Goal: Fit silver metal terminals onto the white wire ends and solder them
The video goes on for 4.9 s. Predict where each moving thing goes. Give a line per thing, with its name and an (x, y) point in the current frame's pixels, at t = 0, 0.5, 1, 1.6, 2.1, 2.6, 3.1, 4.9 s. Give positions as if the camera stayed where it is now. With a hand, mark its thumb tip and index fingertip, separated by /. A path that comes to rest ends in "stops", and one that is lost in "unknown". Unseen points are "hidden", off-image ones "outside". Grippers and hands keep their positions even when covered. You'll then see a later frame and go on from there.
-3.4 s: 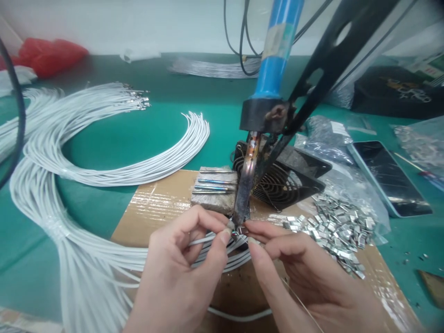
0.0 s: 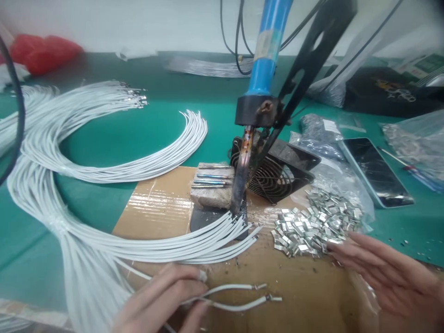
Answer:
tied bundle of white wires: (85, 239) (81, 240) (79, 240) (95, 228) (93, 230) (88, 233) (86, 238) (86, 238)
single white wire: hidden hidden hidden hidden hidden (193, 253) (227, 298) (220, 287)
thin solder wire: hidden hidden hidden (355, 308) (392, 310) (412, 324) (361, 310) (295, 331)

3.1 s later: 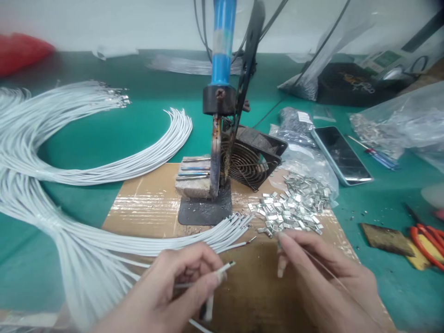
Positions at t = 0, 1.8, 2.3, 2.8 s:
single white wire: (212, 275) (203, 263) (200, 274) (197, 285)
thin solder wire: (325, 269) (271, 294) (271, 294) hidden
left hand: (225, 262)/(219, 282) (235, 253)/(229, 261) (227, 260)/(221, 286) (231, 264)/(221, 289)

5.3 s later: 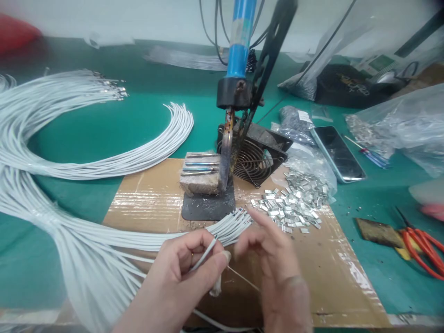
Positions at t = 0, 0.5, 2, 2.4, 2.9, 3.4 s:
thin solder wire: (244, 278) (277, 278) hidden hidden (344, 255) (299, 271)
silver metal terminal: hidden hidden hidden (251, 203) (278, 218) (240, 245)
left hand: (247, 255)/(220, 270) (229, 244)/(217, 266) (235, 239)/(219, 252) (235, 247)/(218, 251) (230, 248)/(217, 250) (230, 249)/(219, 260)
right hand: (283, 266)/(243, 213) (224, 245)/(217, 242) unknown

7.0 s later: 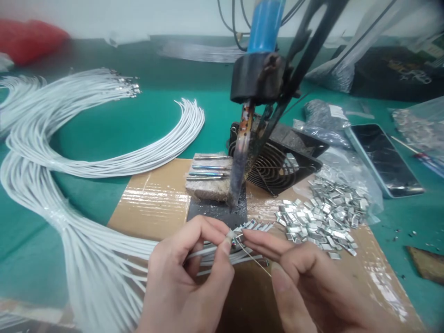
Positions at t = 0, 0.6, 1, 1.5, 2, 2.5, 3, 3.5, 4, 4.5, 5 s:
single white wire: (203, 252) (198, 241) (195, 233) (198, 224) (196, 225) stops
thin solder wire: hidden hidden (255, 242) (264, 247) (266, 248) (266, 250) (267, 253) (268, 253) (260, 236) (270, 244) (278, 252)
silver metal terminal: (237, 239) (230, 228) (228, 218) (232, 211) stops
left hand: (223, 239)/(229, 260) (221, 225)/(225, 242) (223, 219)/(225, 234) (224, 210)/(228, 223) (219, 211)/(224, 226) (222, 210)/(228, 225) (222, 210)/(228, 223) (223, 211)/(227, 226) (224, 212)/(228, 224) (222, 210)/(228, 223) (224, 213)/(228, 227)

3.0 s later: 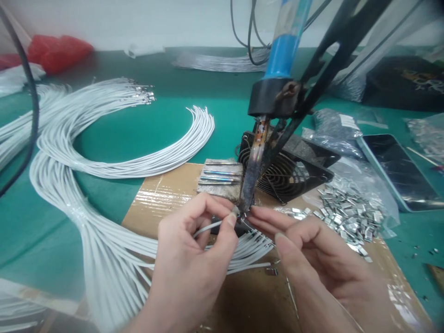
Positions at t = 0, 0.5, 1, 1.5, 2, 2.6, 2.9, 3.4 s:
thin solder wire: (279, 259) (280, 258) (271, 242) (281, 250) (289, 259) (297, 266) (298, 269) (300, 273)
right hand: (272, 224)/(276, 260) (260, 229)/(275, 247) (268, 230)/(274, 260) (268, 233)/(277, 265) (266, 230)/(273, 258) (268, 231)/(275, 262) (264, 231)/(269, 255) (262, 230)/(270, 257)

